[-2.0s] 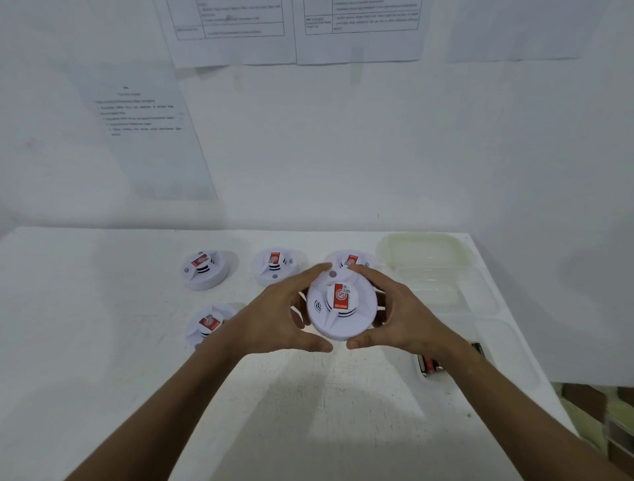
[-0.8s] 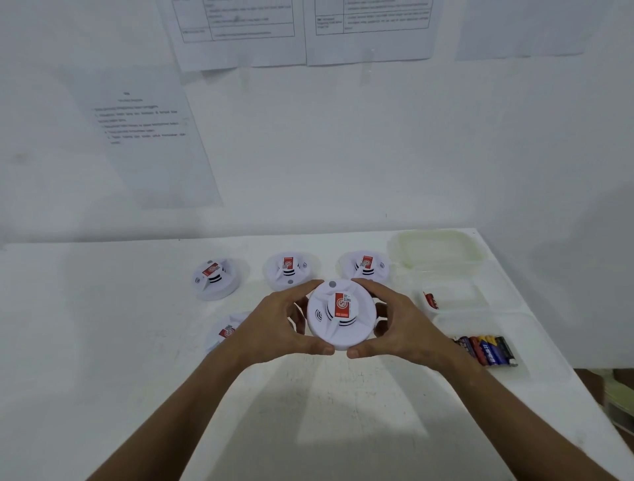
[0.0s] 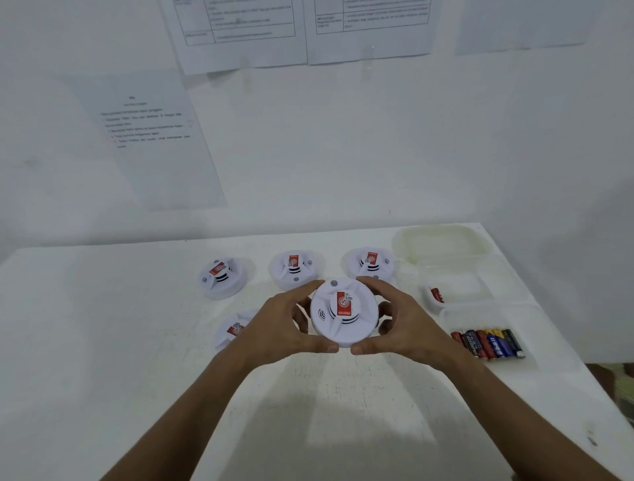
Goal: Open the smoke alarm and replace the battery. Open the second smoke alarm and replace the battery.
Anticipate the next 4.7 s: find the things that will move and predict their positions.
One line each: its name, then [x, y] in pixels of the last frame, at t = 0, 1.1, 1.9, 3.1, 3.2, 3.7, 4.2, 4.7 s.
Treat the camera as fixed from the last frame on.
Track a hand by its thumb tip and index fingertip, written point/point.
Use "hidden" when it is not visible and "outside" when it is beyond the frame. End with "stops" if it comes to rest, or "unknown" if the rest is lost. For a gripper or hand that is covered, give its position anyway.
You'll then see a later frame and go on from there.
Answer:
white round smoke alarm: [344, 310] [343, 312] [341, 312] [337, 324] [338, 336] stops
white round smoke alarm: [235, 330] [235, 330] [235, 330] [235, 330] [235, 330] [235, 330] [239, 337] [254, 319]
left hand: [339, 342]/[336, 283] [337, 339]/[333, 287] [337, 340]/[333, 284] [330, 354]/[325, 302] [326, 347]/[317, 296] [233, 351]/[221, 302] [231, 369]/[228, 335] [240, 347]/[245, 298]
right hand: [350, 350]/[351, 281] [350, 346]/[352, 285] [348, 348]/[350, 287] [344, 359]/[349, 298] [338, 351]/[350, 288] [250, 351]/[250, 295] [240, 370]/[244, 317] [256, 348]/[252, 285]

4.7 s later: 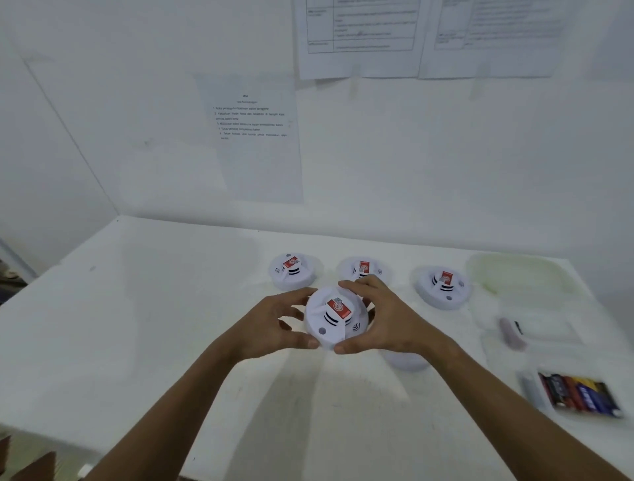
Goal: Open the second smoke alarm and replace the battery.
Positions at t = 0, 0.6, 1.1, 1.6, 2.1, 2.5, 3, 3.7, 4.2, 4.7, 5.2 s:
white round smoke alarm: [336, 316] [391, 305] [405, 313] [427, 315] [434, 309] [441, 313] [445, 310] [430, 296] [441, 300] [432, 295] [450, 301]
white mounting plate: hidden hidden hidden [413, 315] [431, 304] [440, 310] [444, 307] [430, 290] [444, 296] [430, 290] [449, 297]
left hand: [321, 341]/[329, 294] [377, 331]/[378, 286] [408, 336]/[402, 284] [417, 316]/[418, 284] [423, 342]/[429, 284] [423, 341]/[425, 279] [418, 335]/[419, 275] [424, 331]/[413, 265] [446, 344]/[421, 283] [435, 338]/[420, 274] [436, 337]/[430, 268]
right hand: [334, 344]/[335, 283] [398, 340]/[402, 267] [412, 352]/[410, 285] [423, 346]/[414, 280] [443, 352]/[433, 280] [446, 359]/[434, 282] [448, 356]/[447, 276] [453, 333]/[447, 275] [442, 347]/[440, 278] [457, 326]/[441, 272] [452, 348]/[439, 274]

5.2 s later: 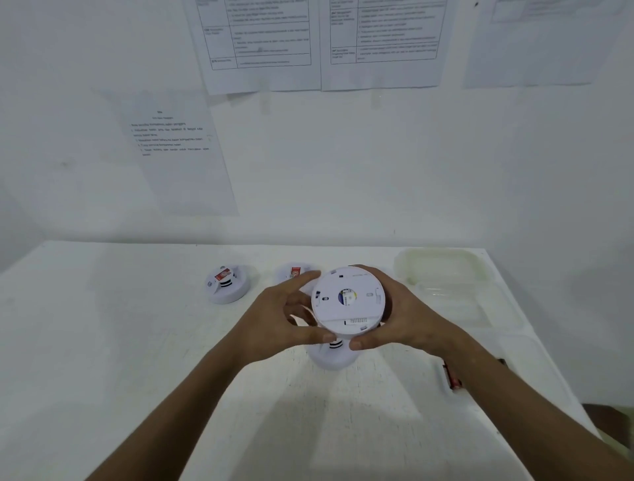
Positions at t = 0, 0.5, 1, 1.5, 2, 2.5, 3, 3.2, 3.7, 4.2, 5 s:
white round smoke alarm: [348, 300] [351, 302] [351, 305] [348, 306] [347, 303] [347, 310] [341, 314] [338, 315] [331, 317] [321, 318] [333, 311]
white mounting plate: [348, 297] [351, 298] [350, 303] [347, 304] [346, 300] [345, 308] [340, 312] [337, 313] [330, 315] [318, 313] [267, 342]
left hand: [334, 336]/[329, 271] [339, 334]/[336, 268] [344, 328]/[337, 282] [350, 331]/[328, 288] [343, 328]/[330, 289] [339, 333]/[334, 293] [336, 339]/[324, 302] [331, 339]/[319, 303] [325, 343]/[315, 303] [317, 343]/[303, 302] [266, 370]/[249, 345]
right hand: [351, 345]/[342, 275] [351, 343]/[346, 275] [351, 343]/[346, 276] [347, 342]/[345, 277] [349, 346]/[344, 277] [351, 350]/[343, 280] [348, 356]/[338, 287] [345, 355]/[336, 289] [337, 355]/[329, 290] [328, 354]/[319, 290] [339, 351]/[332, 292]

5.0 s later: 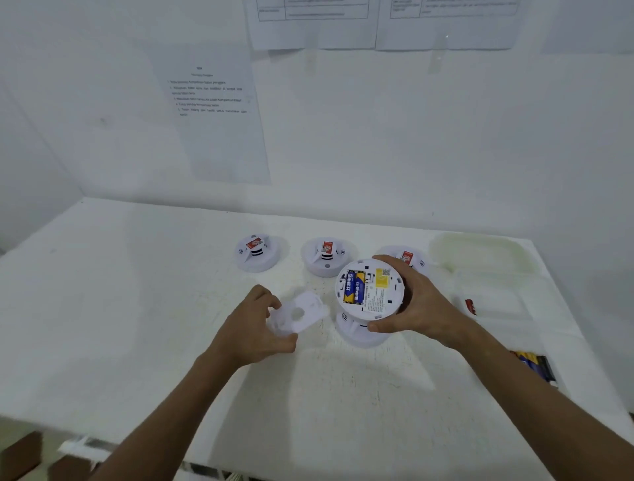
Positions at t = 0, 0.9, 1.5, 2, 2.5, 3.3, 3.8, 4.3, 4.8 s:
white round smoke alarm: [369, 290] [341, 292] [439, 298] [453, 303] [444, 304] [504, 290] [562, 295] [603, 300] [599, 303]
white mounting plate: [298, 313] [305, 327] stops
blue and yellow battery: [350, 287] [317, 288] [421, 295] [438, 298] [428, 299] [497, 288] [564, 295] [520, 295] [514, 303]
blue and yellow battery: [360, 288] [326, 289] [432, 296] [449, 301] [439, 301] [499, 287] [563, 289] [611, 296] [607, 299]
left hand: [297, 341]/[280, 315] [311, 292]/[317, 264] [415, 312]/[421, 280] [435, 319]/[434, 284] [432, 316]/[431, 283] [486, 291]/[479, 290] [563, 299]/[554, 286] [513, 298]/[502, 308] [487, 311]/[484, 308]
right hand: [373, 330]/[370, 270] [337, 331]/[341, 267] [439, 339]/[434, 265] [446, 342]/[445, 269] [438, 342]/[440, 272] [493, 331]/[494, 263] [551, 335]/[552, 270] [596, 341]/[597, 277] [593, 343]/[593, 280]

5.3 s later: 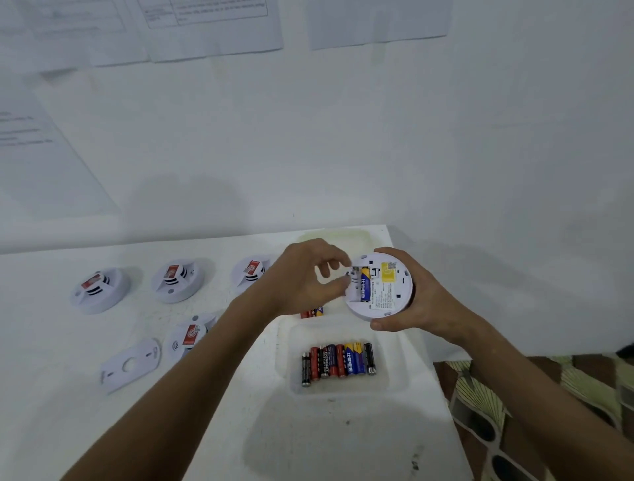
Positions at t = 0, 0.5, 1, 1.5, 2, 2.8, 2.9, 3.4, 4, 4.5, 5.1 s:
white round smoke alarm: [379, 286] [346, 291] [342, 296] [350, 291] [376, 285] [392, 299] [391, 303] [430, 326] [443, 344] [414, 332] [386, 328]
blue and yellow battery: [366, 285] [328, 292] [325, 298] [330, 291] [327, 262] [326, 309] stops
black battery: [369, 358] [369, 358] [369, 358] [369, 358] [369, 358] [369, 358] [369, 358] [369, 358] [370, 357] [374, 324] [359, 325]
left hand: [348, 278]/[350, 263] [327, 300]/[329, 273] [328, 303]/[325, 278] [333, 283]/[324, 275] [324, 257]/[319, 250] [329, 297]/[328, 289] [330, 293]/[329, 286] [378, 367]/[369, 340] [379, 375]/[369, 347] [378, 346]/[380, 299] [368, 353]/[347, 289]
right hand: [375, 330]/[372, 260] [344, 336]/[337, 264] [342, 343]/[332, 271] [348, 334]/[342, 265] [374, 330]/[371, 259] [387, 344]/[386, 272] [387, 349]/[385, 275] [426, 374]/[423, 299] [440, 393]/[436, 314] [407, 382]/[404, 301] [384, 379]/[375, 300]

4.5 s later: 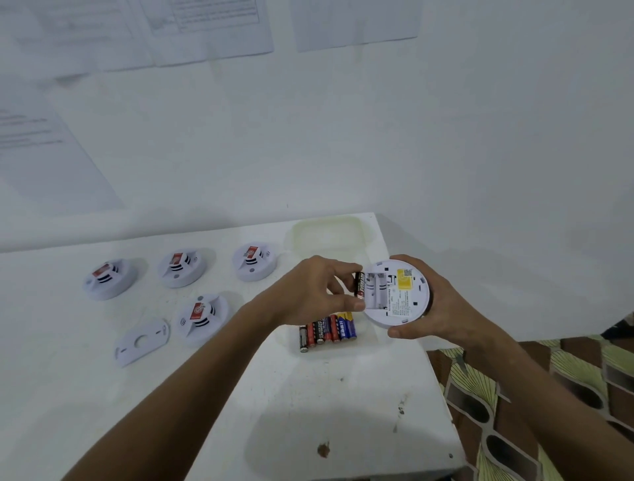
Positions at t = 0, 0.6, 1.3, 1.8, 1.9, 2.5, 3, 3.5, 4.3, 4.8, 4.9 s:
white round smoke alarm: [395, 293] [371, 289] [352, 287] [398, 289] [401, 291] [408, 293] [399, 288] [357, 287] [313, 281] [233, 288] [212, 293]
black battery: [360, 286] [347, 288] [329, 286] [377, 287] [381, 288] [388, 290] [378, 285] [335, 293] [289, 288] [203, 295] [180, 299]
blue and yellow battery: [350, 325] [350, 325] [350, 325] [350, 325] [350, 325] [358, 328] [349, 269] [344, 285] [300, 283] [217, 291] [196, 295]
left hand: [363, 301]/[365, 265] [355, 308]/[337, 260] [334, 299]/[328, 281] [349, 320]/[345, 298] [354, 328]/[349, 303] [364, 339]/[357, 316] [348, 264]/[344, 259] [346, 268]/[347, 260] [297, 315]/[301, 267] [217, 324]/[213, 270] [189, 327]/[186, 273]
right hand: [390, 335]/[387, 267] [370, 332]/[361, 266] [354, 328]/[344, 263] [398, 328]/[392, 266] [400, 331]/[395, 268] [407, 333]/[403, 271] [397, 326]/[393, 263] [357, 325]/[348, 262] [318, 324]/[301, 261] [237, 329]/[223, 265] [218, 334]/[204, 270]

